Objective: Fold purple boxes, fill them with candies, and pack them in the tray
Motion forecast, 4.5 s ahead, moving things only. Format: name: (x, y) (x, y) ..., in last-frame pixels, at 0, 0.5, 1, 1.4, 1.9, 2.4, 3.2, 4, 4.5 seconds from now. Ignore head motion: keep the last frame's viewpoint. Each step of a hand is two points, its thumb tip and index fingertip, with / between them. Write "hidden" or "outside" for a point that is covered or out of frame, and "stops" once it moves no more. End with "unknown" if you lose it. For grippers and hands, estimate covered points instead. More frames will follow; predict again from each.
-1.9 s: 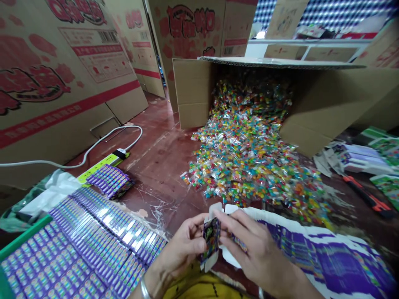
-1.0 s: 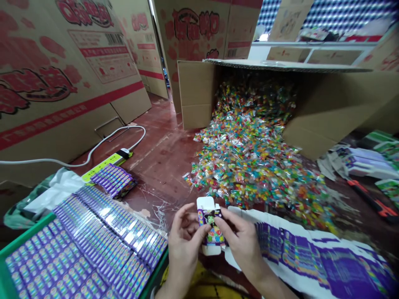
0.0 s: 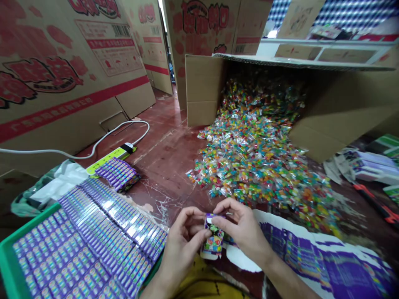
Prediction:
small purple candy box: (213, 236) (210, 232) (204, 225) (202, 213) (216, 218) (212, 218) (213, 227) (206, 224) (180, 220)
clear candy packet: hidden hidden hidden (246, 174) (219, 198) hidden hidden hidden hidden
left hand: (211, 230)/(202, 218) (206, 226)/(203, 211) (200, 219)/(191, 210) (203, 223)/(203, 213) (216, 225)/(217, 212) (216, 227)/(210, 206) (212, 228)/(202, 208) (206, 220)/(200, 203) (179, 207)/(176, 206)
right hand: (213, 218)/(217, 218) (209, 245)/(209, 214) (235, 194)/(233, 181) (247, 175)/(246, 173) (227, 197)/(223, 201) (222, 217)/(220, 206) (212, 212)/(218, 211) (210, 240)/(206, 204) (202, 235)/(191, 207)

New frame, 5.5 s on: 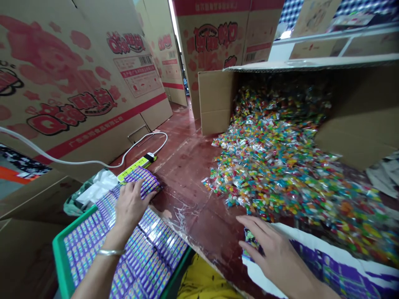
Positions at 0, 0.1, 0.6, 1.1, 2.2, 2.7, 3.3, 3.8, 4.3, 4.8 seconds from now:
small purple candy box: hidden hidden hidden (252, 245) (244, 244) (242, 247) (240, 235) (242, 243) (238, 245) (240, 249)
left hand: (152, 191)/(147, 181) (151, 198)/(153, 177) (153, 190)/(167, 186) (195, 232)/(200, 199) (240, 264)/(255, 240) (250, 268)/(257, 256) (238, 235)/(228, 210) (239, 239)/(235, 224) (237, 239)/(229, 223) (234, 240)/(233, 222)
right hand: (247, 239)/(237, 220) (249, 238)/(240, 220) (257, 240)/(248, 220) (263, 220)/(260, 219) unknown

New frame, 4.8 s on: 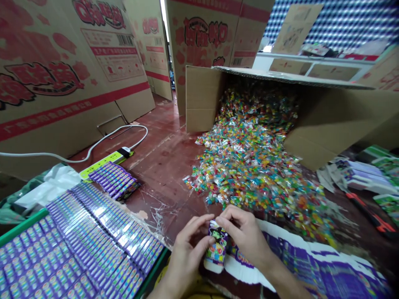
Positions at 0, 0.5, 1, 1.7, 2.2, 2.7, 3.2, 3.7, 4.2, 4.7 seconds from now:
small purple candy box: (216, 246) (207, 237) (206, 224) (213, 223) (216, 231) (215, 233) (208, 232) (174, 202) (126, 191) (139, 198)
left hand: (212, 237)/(212, 220) (198, 228)/(189, 226) (210, 233)/(210, 216) (211, 231)/(203, 207) (216, 236)/(210, 219) (212, 238)/(206, 218) (208, 230)/(203, 212) (170, 209)/(169, 206) (129, 190)/(121, 187) (233, 257)/(221, 230)
right hand: (218, 219)/(222, 230) (247, 199)/(243, 193) (256, 186)/(256, 185) (230, 213)/(224, 203) (223, 220)/(223, 221) (215, 220)/(218, 220) (212, 263)/(208, 211) (212, 241)/(211, 200) (243, 224)/(243, 202) (243, 217)/(237, 217)

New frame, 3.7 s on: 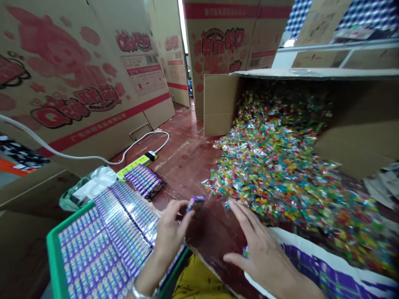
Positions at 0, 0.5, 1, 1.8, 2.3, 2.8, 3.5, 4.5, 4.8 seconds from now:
small purple candy box: (195, 203) (153, 190) (163, 197) stops
small purple candy box: hidden (253, 249) (253, 249) (253, 260) (240, 246) (246, 263) (236, 236) (234, 250) (235, 251)
left hand: (192, 210)/(190, 207) (156, 190)/(149, 186) (257, 268)/(242, 236) (255, 264)/(253, 262) (242, 264)/(253, 238) (252, 279)/(259, 261) (232, 238)/(222, 214) (230, 244)/(223, 227) (230, 247)/(228, 222)
right hand: (234, 246)/(232, 204) (268, 233)/(267, 209) (267, 225)/(260, 225) (262, 241)/(265, 248) (261, 271)/(246, 233) (260, 291)/(260, 297) (244, 233)/(241, 218) (235, 227)/(239, 230) (236, 224)/(244, 235)

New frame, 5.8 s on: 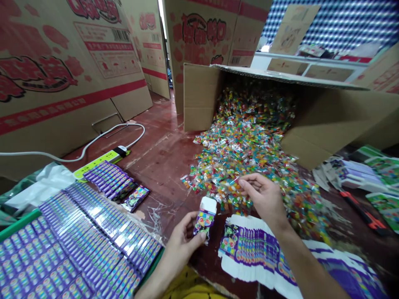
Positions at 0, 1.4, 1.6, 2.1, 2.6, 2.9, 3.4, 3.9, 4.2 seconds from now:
small purple candy box: (135, 198) (135, 198) (135, 198) (135, 198) (135, 198) (135, 198) (123, 194) (112, 193) (112, 193)
small purple candy box: (204, 220) (211, 233) (213, 233) (207, 236) (191, 222) (174, 214) (142, 199) (128, 197) (130, 195)
left hand: (207, 232)/(207, 218) (210, 236)/(202, 214) (209, 238)/(206, 211) (207, 234)/(203, 217) (165, 212)/(161, 205) (134, 208)/(133, 203) (123, 201)/(123, 198) (117, 212)/(103, 198) (122, 207)/(105, 194)
right hand: (241, 181)/(240, 183) (211, 220)/(215, 218) (211, 214)/(217, 219) (207, 256)/(206, 222) (190, 233)/(186, 201) (172, 229)/(172, 198) (134, 216)/(148, 183) (120, 209)/(135, 175) (133, 201)/(138, 174)

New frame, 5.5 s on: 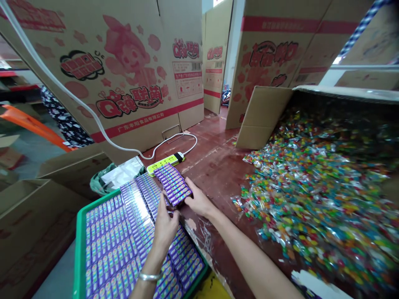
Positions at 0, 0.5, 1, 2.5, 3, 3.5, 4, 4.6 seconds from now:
right hand: (185, 196)/(185, 176) (184, 159)/(174, 163) (180, 157)/(169, 162) unknown

